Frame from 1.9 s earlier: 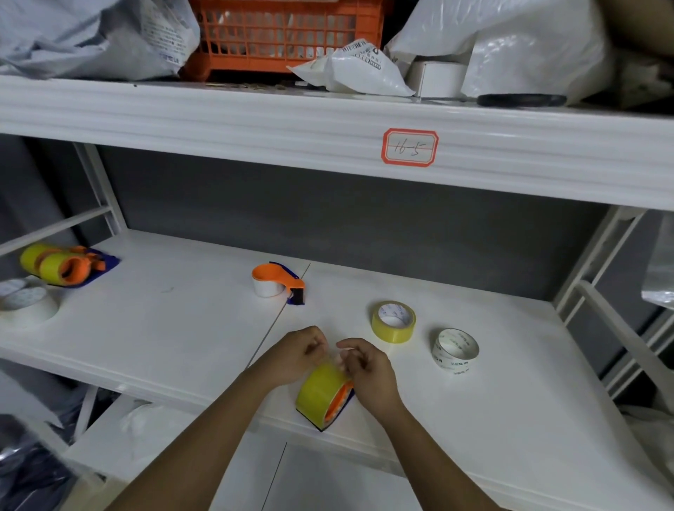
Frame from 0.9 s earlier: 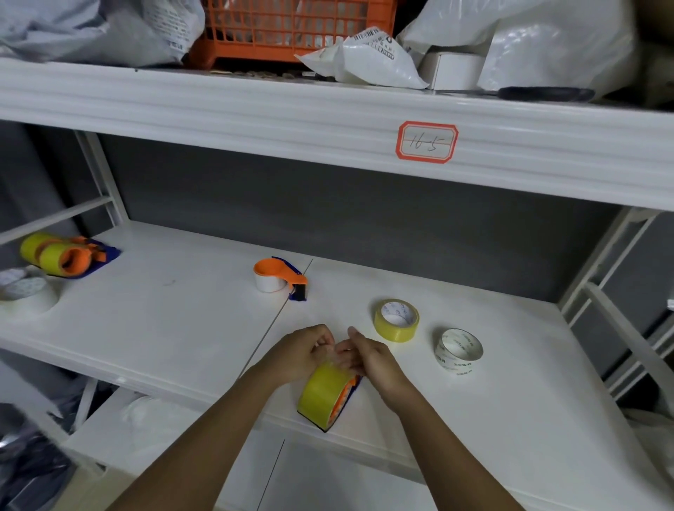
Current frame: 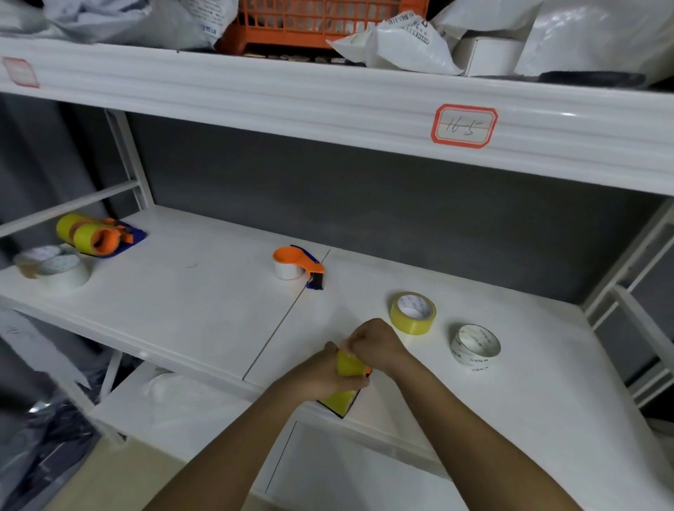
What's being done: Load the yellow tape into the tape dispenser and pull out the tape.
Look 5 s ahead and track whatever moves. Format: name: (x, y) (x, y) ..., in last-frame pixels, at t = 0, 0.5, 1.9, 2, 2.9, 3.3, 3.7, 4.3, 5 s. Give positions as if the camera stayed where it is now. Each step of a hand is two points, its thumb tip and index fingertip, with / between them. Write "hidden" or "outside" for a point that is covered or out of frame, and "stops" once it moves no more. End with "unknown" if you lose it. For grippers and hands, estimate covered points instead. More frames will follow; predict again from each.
orange and blue dispenser with yellow tape: (344, 381) (351, 356) (340, 337) (343, 337) (358, 346) (362, 342) (350, 360) (353, 369) (341, 372)
left hand: (369, 379)/(346, 356) (356, 376)/(343, 345) (349, 360)/(337, 319) (349, 358)/(336, 321) (343, 378)/(345, 342) (349, 368)/(349, 336) (348, 325)/(337, 345) (348, 349)/(341, 361) (346, 341)/(319, 354)
right hand: (344, 341)/(348, 348) (359, 333)/(360, 339) (357, 323)/(350, 329) (357, 321)/(352, 326) (374, 306)/(370, 309) (403, 309)/(395, 308) (391, 309)/(393, 329) (397, 334)/(396, 353) (404, 328)/(401, 348)

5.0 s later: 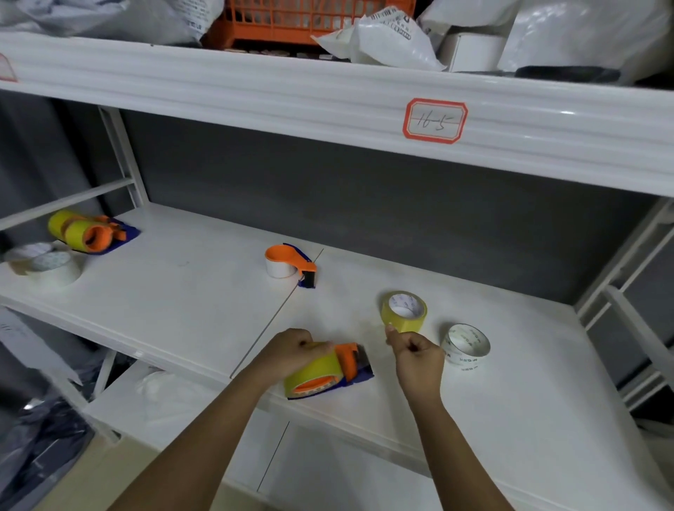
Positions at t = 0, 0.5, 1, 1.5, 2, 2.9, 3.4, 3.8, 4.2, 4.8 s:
orange and blue dispenser with yellow tape: (326, 371) (329, 372) (335, 344) (329, 361) (332, 376) (332, 376) (331, 376) (330, 370) stops
left hand: (333, 339)/(305, 353) (336, 343)/(314, 356) (331, 336)/(312, 350) (326, 338)/(303, 353) (340, 354)/(333, 355) (341, 386)/(337, 375) (345, 380)/(338, 367) (346, 359)/(333, 361) (339, 355)/(336, 345) (339, 358)/(340, 364)
right hand: (391, 327)/(388, 347) (398, 336)/(394, 359) (394, 338)/(388, 360) (390, 350)/(392, 375) (381, 364)/(385, 387) (382, 372)/(384, 391) (378, 363)/(381, 377) (376, 349)/(380, 376) (367, 342)/(367, 364) (365, 342)/(366, 361)

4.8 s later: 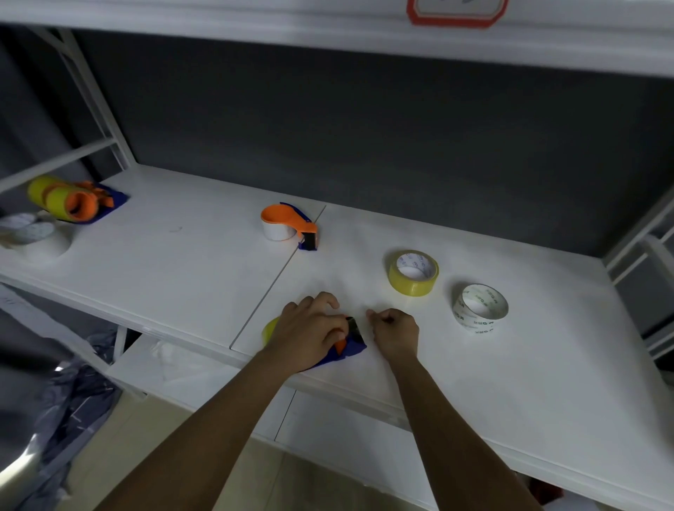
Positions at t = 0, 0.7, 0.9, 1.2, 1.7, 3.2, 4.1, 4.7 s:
orange and blue dispenser with yellow tape: (331, 341) (333, 339) (332, 339) (330, 341) (326, 341) (303, 307) (311, 290) (315, 288)
left hand: (342, 327)/(343, 332) (339, 332)/(343, 339) (339, 332)/(345, 338) (348, 336)/(345, 301) (333, 352)/(313, 313) (306, 328)/(287, 290) (316, 308)/(288, 268) (321, 309)/(294, 266)
right hand: (371, 308)/(372, 327) (367, 304)/(367, 321) (375, 315)/(377, 334) (382, 323)/(378, 335) (379, 321)/(375, 336) (453, 283)/(452, 279) (369, 266)/(382, 249) (380, 268)/(377, 257)

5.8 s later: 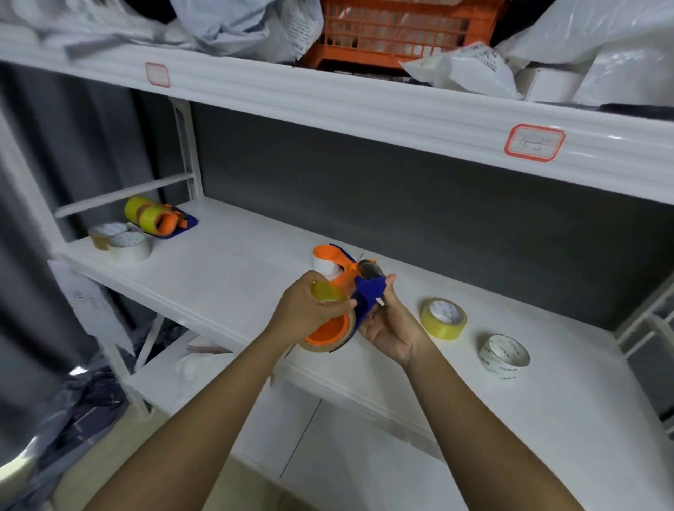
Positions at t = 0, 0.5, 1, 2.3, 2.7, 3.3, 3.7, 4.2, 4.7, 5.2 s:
orange and blue dispenser with yellow tape: (342, 307) (250, 334) (169, 248) (186, 229) stops
orange and blue tape dispenser: (337, 256) (337, 256) (337, 256) (337, 256) (337, 256) (337, 256) (337, 256) (339, 262) (383, 251) (391, 273)
white empty tape core: (324, 264) (324, 264) (324, 264) (324, 264) (324, 264) (324, 264) (324, 264) (322, 264) (366, 266) (372, 289)
left hand: (353, 295)/(329, 279) (250, 312)/(230, 316) (165, 224)/(153, 235) (100, 213)/(109, 218) (137, 211)/(148, 210) (268, 249)/(277, 248) (304, 264)/(312, 250) (322, 266)/(328, 259) (350, 234)/(359, 241) (373, 267)/(375, 274)
right hand: (387, 274)/(351, 280) (281, 290)/(272, 305) (181, 219)/(164, 220) (173, 208)/(181, 224) (170, 207)/(192, 213) (298, 267)/(299, 276) (333, 276)/(335, 280) (353, 285)/(351, 290) (378, 262)/(390, 252) (392, 270)/(393, 268)

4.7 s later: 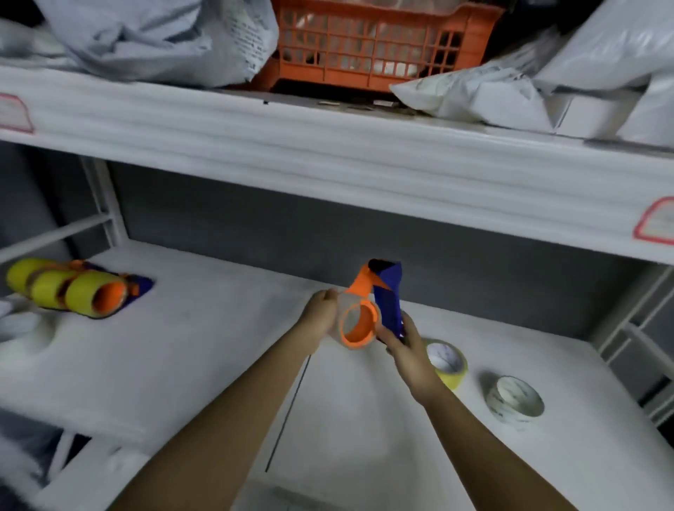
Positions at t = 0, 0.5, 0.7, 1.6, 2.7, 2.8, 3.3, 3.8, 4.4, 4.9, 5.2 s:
orange and blue tape dispenser: (373, 301) (391, 335) (384, 341) (413, 427) (425, 433) (418, 432) (366, 422) (328, 401) (320, 361) (309, 373) (302, 351)
white empty tape core: (353, 320) (376, 363) (364, 365) (418, 418) (465, 423) (459, 423) (397, 407) (336, 399) (342, 442) (338, 446) (353, 435)
left hand: (335, 291)/(345, 295) (381, 346)/(380, 348) (358, 346)/(358, 347) (415, 381)/(420, 362) (418, 393)/(392, 358) (408, 391)/(385, 357) (344, 372)/(336, 340) (339, 385)/(301, 368) (319, 380)/(336, 382) (289, 371)/(318, 370) (300, 367)/(319, 370)
right hand: (376, 325)/(385, 307) (405, 345)/(399, 334) (418, 356)/(409, 346) (435, 429)/(423, 379) (464, 440)/(448, 381) (456, 442)/(443, 381) (385, 421)/(383, 368) (359, 382)/(339, 360) (344, 355)/(319, 361) (327, 371)/(318, 361) (322, 352)/(302, 369)

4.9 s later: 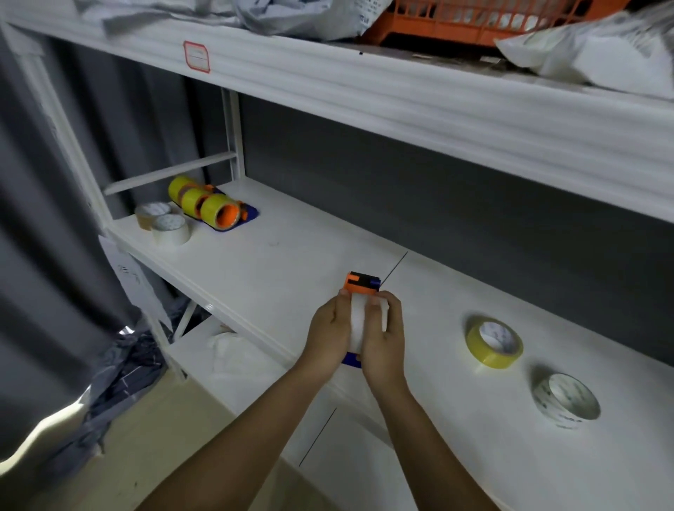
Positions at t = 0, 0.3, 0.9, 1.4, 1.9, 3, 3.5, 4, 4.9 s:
orange and blue tape dispenser: (360, 300) (360, 281) (335, 310) (368, 309) (389, 317) (399, 274) (378, 272) (357, 288) (329, 296)
white empty tape core: (360, 321) (369, 316) (412, 303) (424, 353) (422, 361) stops
yellow tape roll: (494, 342) (494, 342) (494, 342) (494, 342) (493, 339) (424, 282) (399, 279) (376, 295) (359, 310)
left hand: (343, 287)/(367, 294) (352, 285)/(367, 295) (307, 270)/(323, 282) (354, 267)/(367, 288) (374, 276)/(386, 295) (377, 234)/(403, 257) (358, 230)/(379, 244) (339, 243)/(359, 258) (335, 292)/(323, 287)
right hand: (373, 297)/(369, 289) (373, 280)/(354, 292) (420, 284)/(417, 277) (403, 365)/(421, 331) (475, 362)/(484, 327) (433, 279)/(422, 268) (408, 272)/(412, 249) (378, 281)/(392, 254) (363, 315)/(350, 310)

